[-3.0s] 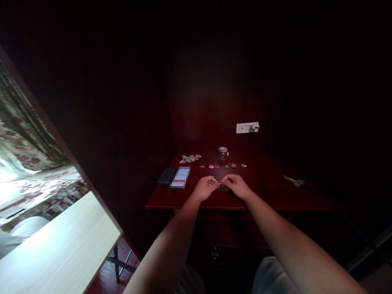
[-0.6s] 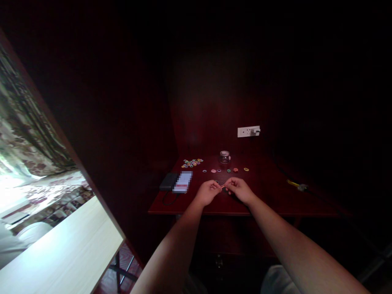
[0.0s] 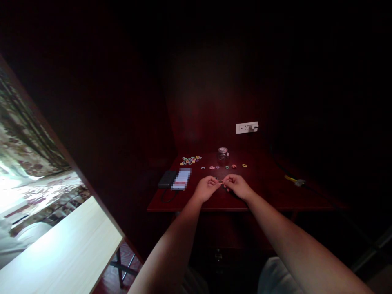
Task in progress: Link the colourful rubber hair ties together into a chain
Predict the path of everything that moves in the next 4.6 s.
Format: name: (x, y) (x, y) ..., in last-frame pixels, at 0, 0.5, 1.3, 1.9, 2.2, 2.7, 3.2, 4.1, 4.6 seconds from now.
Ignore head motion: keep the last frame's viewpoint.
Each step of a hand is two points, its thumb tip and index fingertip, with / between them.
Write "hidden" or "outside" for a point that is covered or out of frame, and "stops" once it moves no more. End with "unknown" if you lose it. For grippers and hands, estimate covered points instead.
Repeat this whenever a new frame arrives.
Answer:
orange-pink hair tie: (222, 182) (221, 182) (235, 161) (233, 165) (233, 165) hidden hidden (234, 165) (234, 165)
left hand: (221, 184)/(219, 184) (219, 185)/(220, 186) (221, 186)/(219, 189) (221, 186)/(219, 188) (220, 186)/(219, 188) (220, 187)/(219, 189) (201, 169)/(202, 170) (194, 162)/(192, 163) (195, 161)/(197, 162)
right hand: (223, 182)/(224, 184) (224, 180)/(224, 182) (237, 161)/(237, 163) (232, 165)/(234, 165) (232, 165)/(233, 166) (231, 166)/(232, 166) (226, 166)/(226, 167) (220, 177)/(226, 180) (220, 177)/(226, 180)

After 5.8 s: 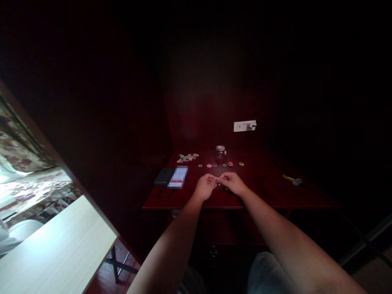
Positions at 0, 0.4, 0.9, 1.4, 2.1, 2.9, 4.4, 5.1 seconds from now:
right hand: (218, 180)/(219, 182) (219, 178)/(220, 180) (221, 177)/(220, 179) (225, 171)/(224, 168) (227, 170)/(224, 167) (219, 180)/(218, 177) (220, 180)/(220, 178) (221, 176)/(222, 180)

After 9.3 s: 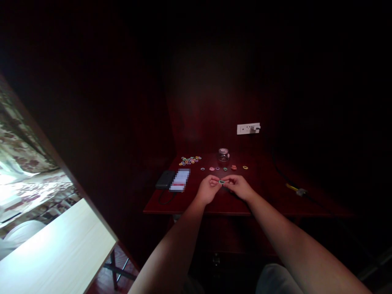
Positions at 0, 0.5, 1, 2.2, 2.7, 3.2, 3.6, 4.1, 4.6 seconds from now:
mint green hair tie: (221, 181) (222, 183) (223, 182) (227, 176) (224, 179) (222, 182) stops
right hand: (223, 185)/(221, 181) (222, 184)/(224, 184) (223, 184)/(224, 182) (228, 176)/(230, 177) (226, 179)/(227, 180) (223, 183)/(223, 184) stops

